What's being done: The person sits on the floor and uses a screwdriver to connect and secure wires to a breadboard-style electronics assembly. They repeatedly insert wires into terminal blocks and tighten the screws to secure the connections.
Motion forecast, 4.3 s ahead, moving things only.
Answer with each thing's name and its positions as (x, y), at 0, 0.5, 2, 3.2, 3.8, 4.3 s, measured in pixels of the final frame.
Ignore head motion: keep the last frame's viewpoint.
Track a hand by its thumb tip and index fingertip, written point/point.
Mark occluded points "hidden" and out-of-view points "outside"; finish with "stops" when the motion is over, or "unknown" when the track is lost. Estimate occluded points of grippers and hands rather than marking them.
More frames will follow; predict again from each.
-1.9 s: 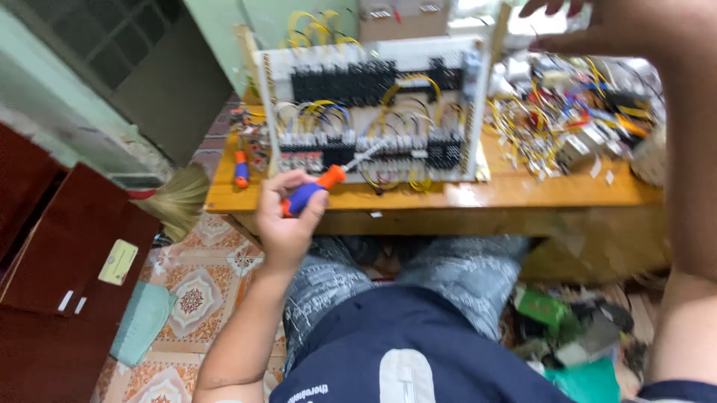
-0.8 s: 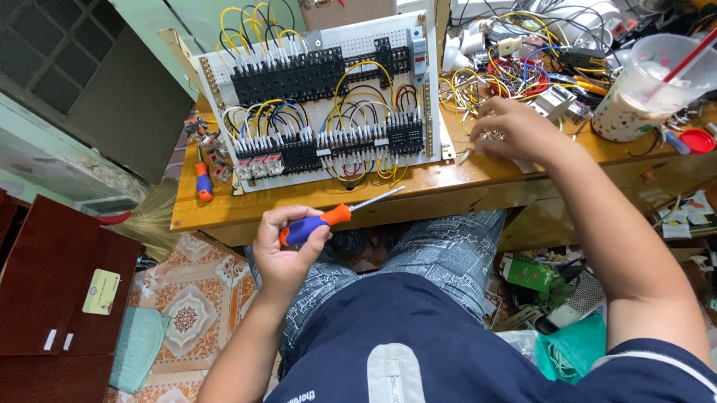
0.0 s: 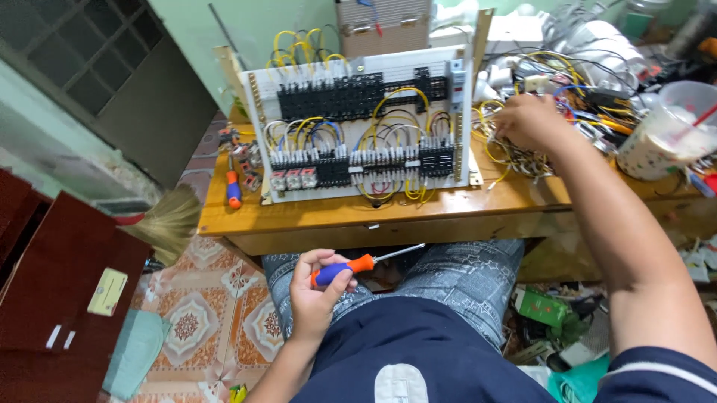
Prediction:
orange and blue screwdriver: (354, 266) (305, 212) (325, 91) (322, 85) hidden hidden
left hand: (346, 273)/(333, 258) (297, 212)/(277, 200) (339, 93)/(323, 59) (324, 94)/(326, 53) (335, 78)/(328, 39) (316, 87)/(339, 43)
right hand: (504, 129)/(498, 130) (553, 19)/(549, 15) (343, 65)/(345, 71) (341, 72)/(336, 77) (344, 68)/(357, 69) (342, 68)/(361, 62)

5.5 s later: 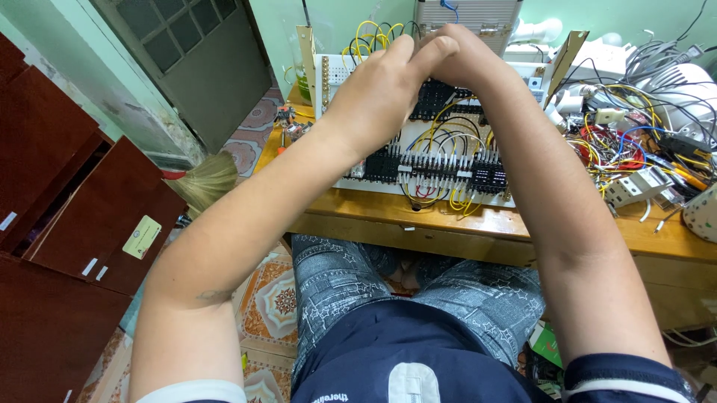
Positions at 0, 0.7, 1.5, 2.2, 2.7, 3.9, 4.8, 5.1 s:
left hand: (406, 79)/(442, 45) (422, 91)/(420, 74) (433, 84)/(426, 74) (425, 85)/(447, 66) (440, 83)/(442, 43) (439, 77)/(449, 30) (427, 90)/(443, 50) (425, 93)/(460, 46)
right hand: (423, 62)/(424, 68) (464, 89)/(455, 91) (441, 71)/(455, 59) (444, 63)/(437, 53) (437, 63)/(433, 62) (439, 61)/(451, 64) (436, 61)/(456, 62) (436, 53)/(440, 65)

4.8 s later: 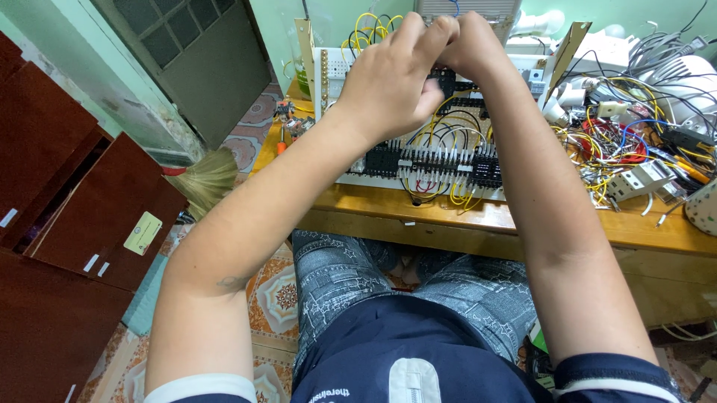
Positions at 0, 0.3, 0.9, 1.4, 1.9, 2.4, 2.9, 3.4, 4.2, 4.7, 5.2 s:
orange and blue screwdriver: hidden hidden hidden (450, 285) outside (451, 367) (410, 119) (408, 131) (403, 125) (414, 134) (405, 131)
left hand: (428, 82)/(445, 41) (426, 85)/(462, 36) (418, 73)/(463, 59) (491, 338)/(505, 296) outside (476, 395)/(510, 400) (402, 120)/(393, 110) (399, 137)/(390, 127) (395, 132)/(389, 123) (406, 141)/(402, 132) (399, 136)/(391, 124)
right hand: (437, 53)/(457, 55) (437, 45)/(442, 58) (449, 56)/(438, 61) (427, 54)/(431, 58) (426, 47)/(434, 49) (529, 17)/(537, 18) (558, 215)/(547, 199) (594, 158)/(583, 149) (584, 110)/(588, 114) (545, 159)/(568, 167) (589, 127)/(585, 134)

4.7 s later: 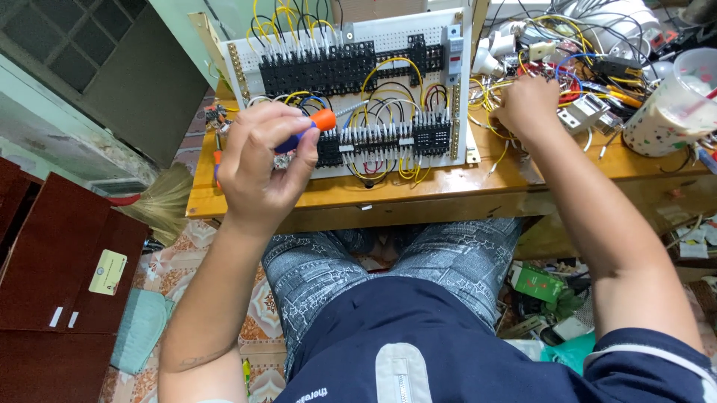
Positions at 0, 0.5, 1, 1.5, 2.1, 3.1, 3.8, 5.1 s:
orange and blue screwdriver: (317, 123) (306, 122) (313, 128) (325, 131) (338, 135) (337, 134) (291, 69) hidden
short white wire: hidden (504, 68) (480, 62) (396, 78) (414, 86) (399, 56) outside outside
left hand: (312, 133)/(303, 124) (302, 128)/(289, 118) (343, 114)/(341, 66) (379, 121)/(381, 108) (367, 115)/(375, 105) (357, 117)/(358, 92) (298, 60)/(251, 11) (340, 83)/(321, 44)
right hand: (487, 114)/(509, 118) (517, 75)/(515, 83) (489, 59)/(490, 66) (408, 71)/(409, 80) (379, 91)/(371, 97) (358, 87)/(360, 81) (336, 25)/(335, 23) (332, 28)/(334, 30)

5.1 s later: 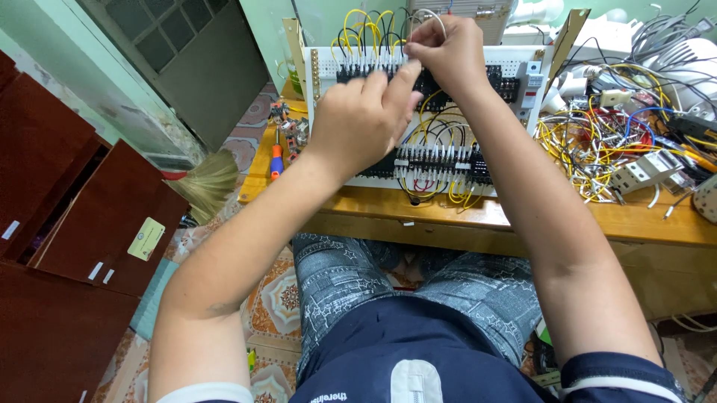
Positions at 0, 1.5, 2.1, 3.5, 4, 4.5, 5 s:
left hand: (420, 100)/(412, 62) (417, 93)/(410, 34) (411, 92)/(403, 51) (397, 100)/(397, 77) (396, 100)/(397, 80) (396, 98)/(397, 78) (401, 93)/(403, 70)

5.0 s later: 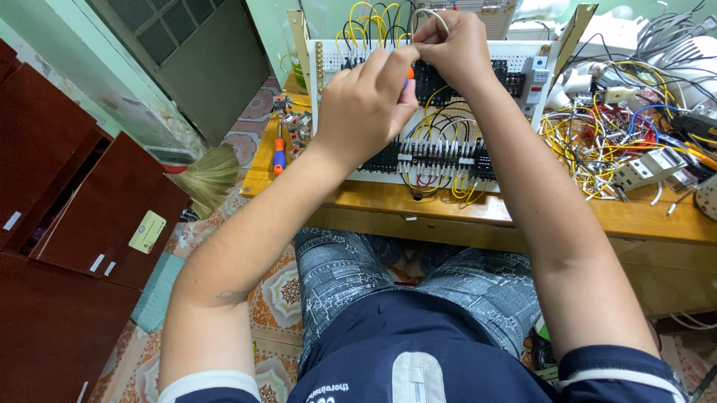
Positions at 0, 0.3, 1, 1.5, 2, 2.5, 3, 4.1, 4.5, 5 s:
orange and blue screwdriver: (409, 75) (412, 76) (420, 78) (410, 78) (411, 64) hidden hidden hidden (430, 44) (470, 4)
short white wire: (434, 12) (432, 11) (434, 10) (433, 7) (434, 6) (434, 5) (433, 4) outside outside outside
left hand: (408, 82)/(411, 58) (432, 73)/(434, 46) (433, 101)/(455, 64) (437, 102)/(449, 72) (405, 74)/(457, 44) (422, 82)/(455, 47) (427, 65)/(463, 26) (380, 78)/(408, 69) (421, 52)/(417, 35) (457, 23)/(465, 14)
right hand: (416, 48)/(416, 44) (425, 43)/(423, 46) (429, 41)/(419, 40) (425, 47)/(416, 43) (417, 45)/(422, 42) (427, 47)/(432, 44) (426, 42)/(433, 39) (485, 3)/(482, 20) (508, 1)/(497, 11) (482, 15)/(494, 12)

